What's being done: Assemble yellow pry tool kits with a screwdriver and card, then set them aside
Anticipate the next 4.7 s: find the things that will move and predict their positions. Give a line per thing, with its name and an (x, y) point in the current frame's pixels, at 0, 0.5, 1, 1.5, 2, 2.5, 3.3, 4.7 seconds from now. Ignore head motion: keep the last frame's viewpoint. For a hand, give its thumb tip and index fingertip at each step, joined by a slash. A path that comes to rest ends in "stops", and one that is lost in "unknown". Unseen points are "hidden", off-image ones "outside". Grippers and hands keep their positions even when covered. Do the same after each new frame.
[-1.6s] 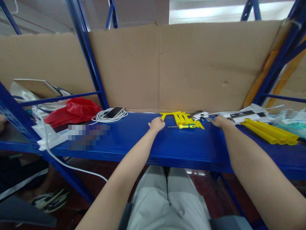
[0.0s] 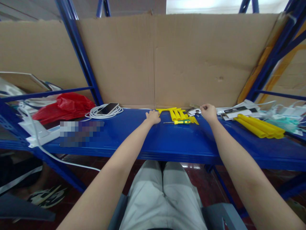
yellow T-shaped scraper handle: (158, 113) (153, 115) (152, 118) (156, 116) (162, 116) stops
silver metal blade: (195, 107) (194, 108) (190, 110) (185, 108) (179, 107) (178, 108) (178, 109) (178, 111)
left hand: (158, 118)/(159, 116) (157, 116)/(154, 113) (158, 117)/(157, 112) (160, 116)/(165, 111) (167, 116)/(174, 111) (169, 116)/(175, 111) (170, 116)/(176, 112) (171, 117)/(179, 111)
right hand: (200, 107)/(199, 109) (194, 109)/(193, 110) (193, 110)/(191, 111) (190, 109)/(189, 110) (183, 107)/(184, 109) (180, 110)/(180, 113) (177, 114)/(181, 115) (175, 117)/(182, 117)

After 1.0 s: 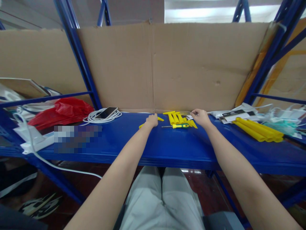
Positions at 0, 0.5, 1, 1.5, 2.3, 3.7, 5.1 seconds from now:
yellow T-shaped scraper handle: (151, 121) (154, 120) (161, 120) (162, 120) (162, 121) stops
silver metal blade: (188, 113) (183, 112) (177, 111) (176, 112) (176, 112) (177, 114) (176, 117)
left hand: (157, 121)/(156, 116) (158, 120)/(163, 115) (166, 120)/(172, 115) (168, 120)/(173, 115) (168, 120)/(174, 116) (169, 121)/(177, 115) (169, 121)/(174, 117)
right hand: (191, 113)/(189, 115) (189, 112)/(188, 114) (182, 111)/(182, 112) (179, 114)/(178, 116) (176, 118)/(180, 118) (173, 120)/(180, 121) unknown

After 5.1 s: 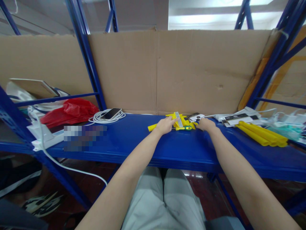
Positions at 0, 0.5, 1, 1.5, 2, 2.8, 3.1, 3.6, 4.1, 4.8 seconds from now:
small yellow clamp plate: hidden (197, 117) (197, 116) (190, 117) (183, 116) (179, 119) stops
left hand: (172, 123)/(177, 119) (173, 123)/(178, 119) (172, 123)/(178, 118) (172, 123)/(177, 119) (173, 123)/(178, 115) (175, 124)/(179, 111) (175, 124)/(179, 110) (175, 125)/(181, 118) (173, 122)/(176, 117) (173, 123)/(178, 118)

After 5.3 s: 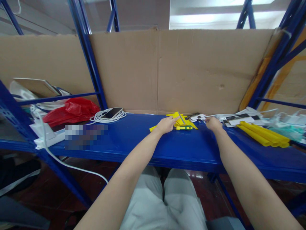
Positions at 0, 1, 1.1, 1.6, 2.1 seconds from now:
right hand: (207, 123)/(204, 121) (201, 123)/(199, 122) stops

